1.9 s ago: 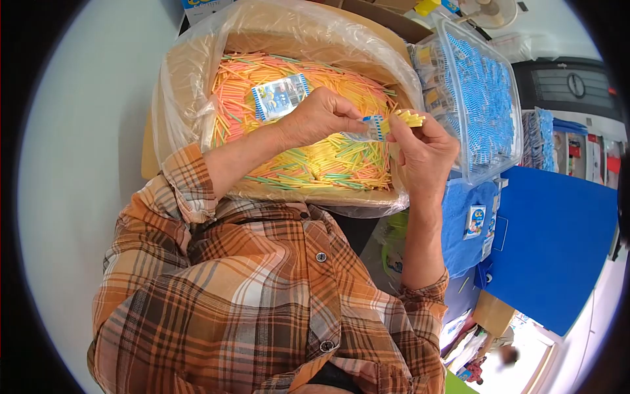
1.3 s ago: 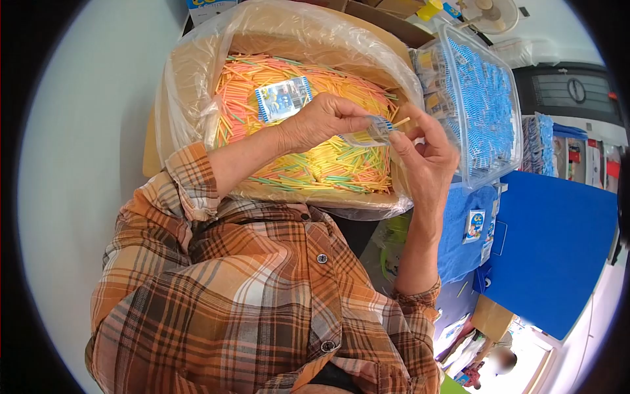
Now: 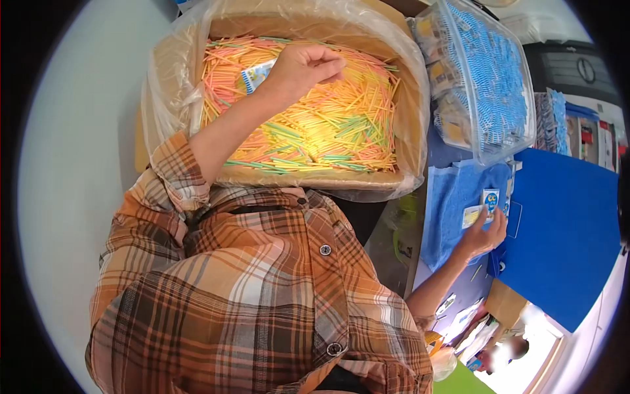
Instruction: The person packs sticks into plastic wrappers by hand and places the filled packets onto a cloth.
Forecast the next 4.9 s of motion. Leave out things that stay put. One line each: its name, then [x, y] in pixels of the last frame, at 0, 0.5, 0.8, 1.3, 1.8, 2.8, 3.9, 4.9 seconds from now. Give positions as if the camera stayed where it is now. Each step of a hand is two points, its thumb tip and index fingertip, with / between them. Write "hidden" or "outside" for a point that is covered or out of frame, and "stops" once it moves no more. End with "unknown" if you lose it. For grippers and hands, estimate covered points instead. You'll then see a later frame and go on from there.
blue-striped clear plastic wrapper: [258, 76] [258, 76] [258, 76] [258, 76] [258, 76] [258, 76] [258, 76] [283, 70]
bunch of orange-yellow sticks: hidden hidden hidden [348, 86] [336, 70] [316, 68] [340, 88] [371, 100]
left hand: [342, 63]/[345, 65] [338, 37]/[343, 39] [328, 27]/[333, 29] [334, 37]/[339, 41] [360, 104]/[359, 93] [345, 71]/[345, 89] [359, 126]/[361, 102] [279, 54]/[280, 53]
right hand: [491, 211]/[498, 208] [389, 124]/[388, 116] [357, 101]/[359, 91] [356, 95]/[359, 93] [344, 86]/[348, 85] [377, 119]/[376, 117] [327, 85]/[341, 85] [346, 89]/[356, 99]

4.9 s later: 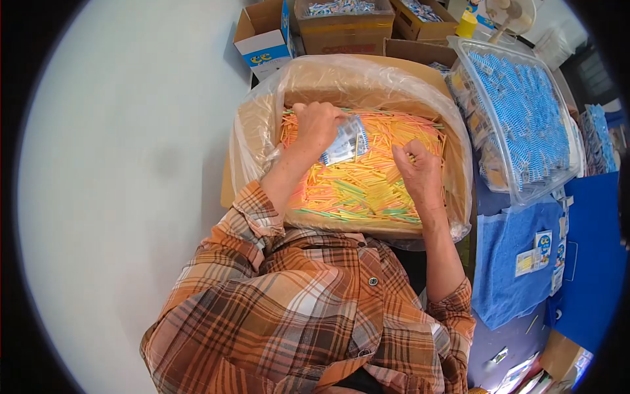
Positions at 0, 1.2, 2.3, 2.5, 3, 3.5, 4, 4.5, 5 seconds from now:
blue-striped clear plastic wrapper: [345, 136] [391, 146] [410, 158] [486, 229] [514, 248] [530, 259] stops
bunch of orange-yellow sticks: [411, 158] [435, 181] [406, 159] [482, 231] [510, 249] [526, 260] stops
bunch of orange sticks: hidden hidden hidden hidden hidden hidden [411, 146] [401, 145] [388, 136]
left hand: [341, 121]/[343, 120] [392, 141]/[392, 144] [400, 161]/[397, 164] [399, 148]/[402, 146] [384, 129]/[386, 125] [383, 119]/[386, 115] [387, 131]/[389, 125] [401, 163]/[401, 155] [399, 153]/[399, 151]
right hand: [396, 149]/[405, 157] [435, 150]/[438, 165] [412, 162]/[417, 150] [499, 234]/[506, 223] [502, 223]/[505, 217] [406, 153]/[408, 152] [411, 153]/[412, 148] [395, 151]/[403, 145] [292, 259]/[273, 229]

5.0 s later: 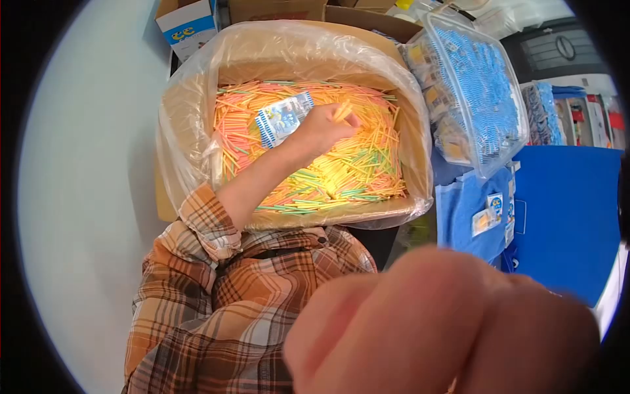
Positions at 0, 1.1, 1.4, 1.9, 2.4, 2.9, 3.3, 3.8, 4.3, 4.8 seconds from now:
blue-striped clear plastic wrapper: [285, 118] [285, 118] [285, 118] [285, 118] [300, 120] [295, 117] [292, 94] [302, 96] [338, 117] [353, 139]
bunch of orange sticks: [343, 112] [334, 130] [336, 132] [353, 136] hidden hidden hidden hidden hidden hidden
left hand: [357, 131]/[354, 128] [357, 122]/[366, 128] [353, 129]/[361, 133] [367, 154]/[367, 152] [308, 115]/[304, 85] [289, 108]/[285, 92] [286, 87]/[280, 83] [295, 90]/[292, 91] [332, 110]/[328, 117] [358, 130]/[355, 134]
right hand: [306, 317]/[277, 297] [344, 165]/[349, 99] [336, 156]/[335, 99] [331, 137]/[360, 131] [371, 115]/[378, 128] [348, 125]/[359, 135] [337, 135]/[352, 147] [333, 139]/[350, 149] [352, 133]/[363, 146] [370, 158]/[383, 167]

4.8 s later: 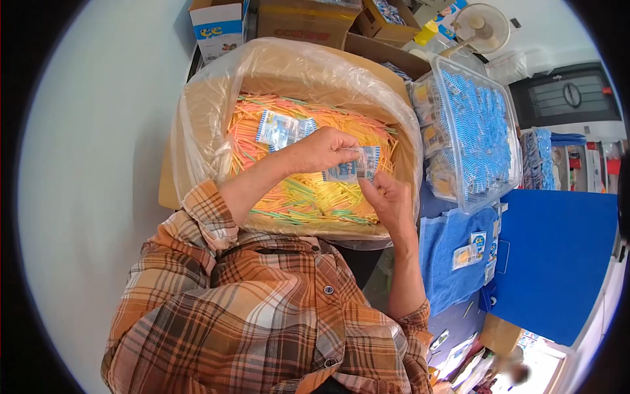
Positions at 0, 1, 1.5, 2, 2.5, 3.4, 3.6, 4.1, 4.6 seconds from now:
blue-striped clear plastic wrapper: [352, 164] [359, 169] [362, 164] [467, 258] stops
bunch of orange sticks: hidden [389, 165] [358, 169] [464, 258] stops
bunch of yellow-orange sticks: hidden hidden hidden hidden hidden [372, 144] [359, 146] [343, 144] [346, 143]
left hand: [358, 156]/[355, 160] [362, 166]/[362, 165] [361, 157]/[361, 161] [357, 142]/[358, 140] [340, 108]/[344, 109] [350, 128]/[351, 122] [368, 157]/[371, 151] [351, 137]/[360, 156] [351, 130]/[364, 151]
right hand: [364, 183]/[375, 192] [394, 140]/[395, 156] [368, 161]/[375, 147] [475, 257]/[482, 252] [367, 174]/[368, 172] [373, 158]/[380, 156] [351, 161]/[352, 167] [342, 163]/[341, 172] [349, 160]/[345, 172]

